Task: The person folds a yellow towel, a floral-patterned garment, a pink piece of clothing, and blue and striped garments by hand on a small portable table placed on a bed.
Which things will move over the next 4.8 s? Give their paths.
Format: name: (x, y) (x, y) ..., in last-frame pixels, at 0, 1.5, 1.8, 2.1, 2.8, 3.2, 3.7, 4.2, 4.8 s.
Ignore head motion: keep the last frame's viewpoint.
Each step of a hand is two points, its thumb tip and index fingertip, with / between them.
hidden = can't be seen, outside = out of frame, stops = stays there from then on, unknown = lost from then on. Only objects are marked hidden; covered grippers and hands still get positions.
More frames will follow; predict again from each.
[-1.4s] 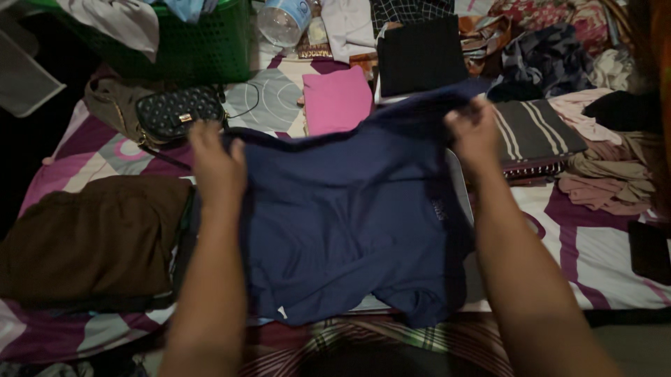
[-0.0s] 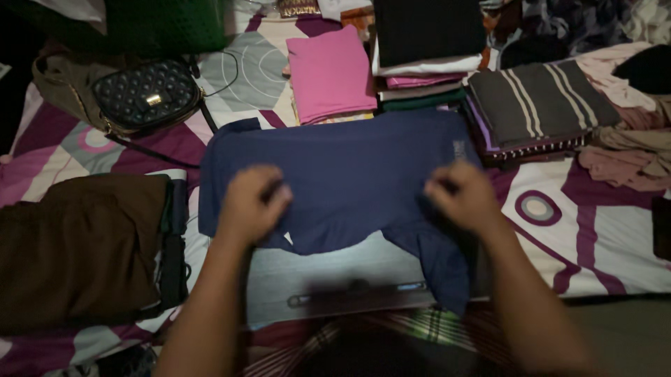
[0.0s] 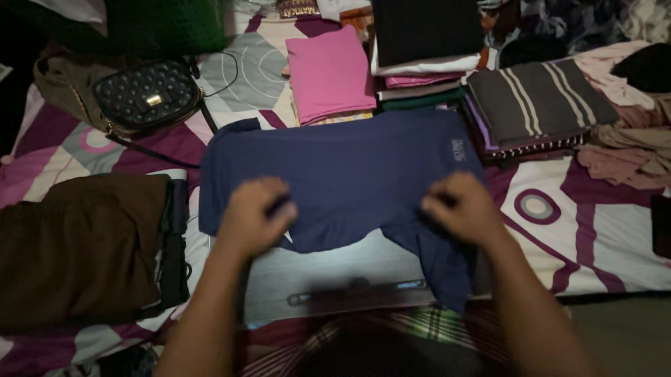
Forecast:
navy blue T-shirt: (346, 183) (341, 247) (346, 231) (341, 199) (342, 199) (326, 214) (332, 214) (338, 212) (334, 219)
left hand: (290, 211)/(283, 191) (221, 348)/(226, 326) (209, 314)/(204, 312) (191, 211)/(177, 201) (215, 222)/(200, 209) (178, 267)/(168, 254) (248, 229)/(243, 210) (240, 206)/(225, 202) (270, 254)/(247, 222)
right hand: (427, 207)/(434, 195) (482, 323)/(474, 320) (515, 264)/(500, 224) (473, 149)/(507, 118) (478, 208)/(484, 199) (464, 237)/(473, 225) (429, 205)/(449, 190) (458, 169)/(470, 165) (445, 233)/(465, 213)

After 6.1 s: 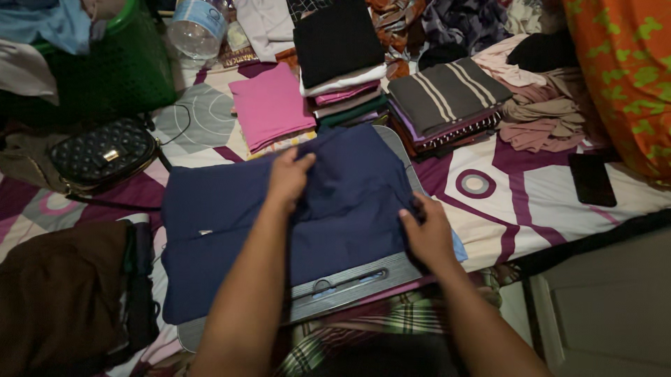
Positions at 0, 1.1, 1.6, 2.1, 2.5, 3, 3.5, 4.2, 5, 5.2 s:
navy blue T-shirt: (294, 222) (274, 223) (286, 217) (291, 234) (289, 229) (295, 226) (293, 201) (279, 223) (280, 225) (281, 234)
left hand: (312, 157)/(310, 151) (297, 244)/(291, 219) (226, 241)/(199, 215) (241, 265)/(213, 237) (215, 190)/(192, 168) (213, 199)/(206, 190) (161, 169)/(159, 158) (180, 213)/(182, 199) (138, 257)/(139, 252) (147, 286)/(152, 277)
right hand: (400, 215)/(414, 195) (385, 208)/(391, 190) (332, 209)/(338, 176) (346, 233)/(361, 196) (345, 157)/(359, 132) (356, 144)/(374, 135) (401, 89)/(409, 91) (324, 146)/(339, 129) (406, 173)/(403, 168) (406, 231)/(400, 225)

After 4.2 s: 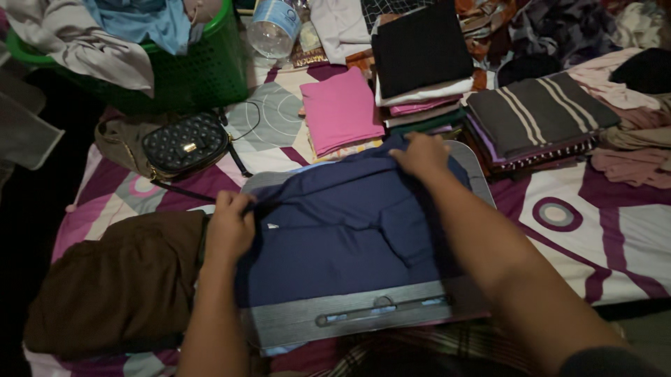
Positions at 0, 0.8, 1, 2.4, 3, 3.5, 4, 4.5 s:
navy blue T-shirt: (341, 230) (346, 239) (344, 249) (357, 255) (355, 253) (381, 256) (351, 254) (344, 258)
left hand: (248, 213)/(251, 199) (207, 252)/(208, 248) (211, 280)/(216, 271) (383, 256)/(372, 233) (387, 269)/(377, 245) (354, 258)/(344, 243) (365, 245)/(330, 219) (354, 277)/(328, 232)
right hand: (390, 154)/(407, 136) (487, 194)/(484, 188) (476, 254)/(469, 247) (458, 243)/(474, 224) (467, 216)/(473, 206) (473, 204)/(484, 182) (393, 256)/(393, 236) (380, 274)/(385, 237)

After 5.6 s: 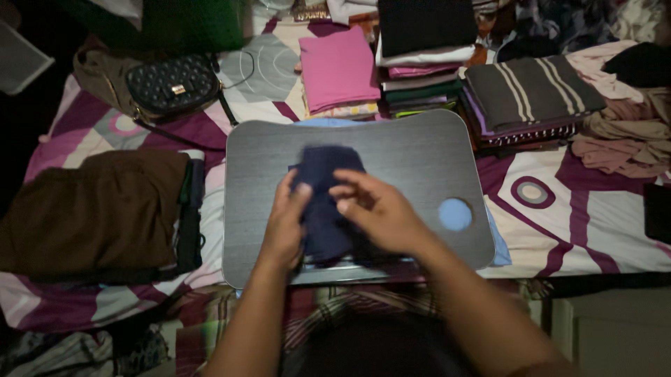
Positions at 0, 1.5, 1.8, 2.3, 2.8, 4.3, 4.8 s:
navy blue T-shirt: (330, 204) (340, 11) (348, 59) (347, 63) (346, 54) stops
gray shirt with cream stripes: (533, 91) (533, 91) (533, 91) (533, 91) (533, 91) (510, 77) (411, 146)
left hand: (296, 186)/(300, 173) (308, 155)/(291, 131) (310, 155)/(291, 133) (312, 156)/(294, 135) (349, 164)/(345, 145) (369, 141)/(374, 139) (354, 181)/(344, 164)
right hand: (345, 204)/(344, 172) (346, 24)/(332, 19) (357, 81)/(351, 80) (378, 89)/(365, 104) (455, 116)/(456, 112) (459, 118)/(457, 114) (380, 200)/(366, 194)

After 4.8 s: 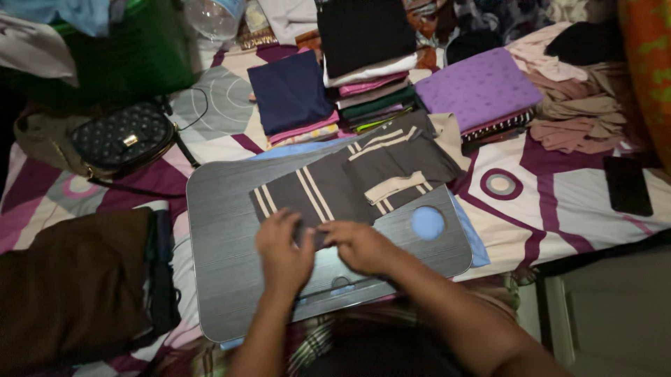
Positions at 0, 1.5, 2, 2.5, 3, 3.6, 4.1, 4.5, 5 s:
gray shirt with cream stripes: (362, 183) (316, 234) (315, 240) (318, 242) (315, 236) (312, 222) (309, 199) (305, 199) (304, 201)
left hand: (310, 232)/(297, 216) (245, 292)/(243, 273) (241, 284)/(230, 265) (288, 259)/(270, 244) (148, 228)/(147, 214) (251, 219)/(224, 193) (245, 176)/(221, 159) (244, 203)/(231, 192) (209, 289)/(205, 281)
right hand: (341, 245)/(326, 242) (415, 241)/(426, 259) (408, 202)/(430, 173) (433, 152)/(437, 147) (447, 130)/(450, 128) (367, 184)/(377, 152) (355, 141)/(362, 125) (368, 168)/(373, 156) (412, 244)/(406, 227)

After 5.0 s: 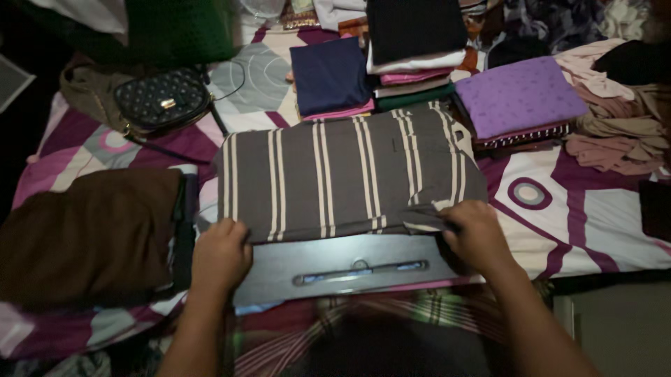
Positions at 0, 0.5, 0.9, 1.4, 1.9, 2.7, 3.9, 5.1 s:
gray shirt with cream stripes: (344, 176) (342, 199) (342, 200) (341, 199) (337, 201) (346, 188) (349, 195) (348, 193)
left hand: (245, 243)/(242, 235) (222, 282)/(227, 271) (240, 264)/(229, 259) (279, 226)/(253, 197) (275, 201)/(256, 174) (290, 181)/(273, 158) (349, 197)/(343, 165) (281, 171)/(259, 147)
right hand: (446, 233)/(443, 215) (461, 281)/(446, 267) (446, 223)/(458, 208) (411, 195)/(432, 163) (401, 175)/(416, 153) (394, 155)/(406, 128) (347, 192)/(355, 160) (406, 151)/(423, 127)

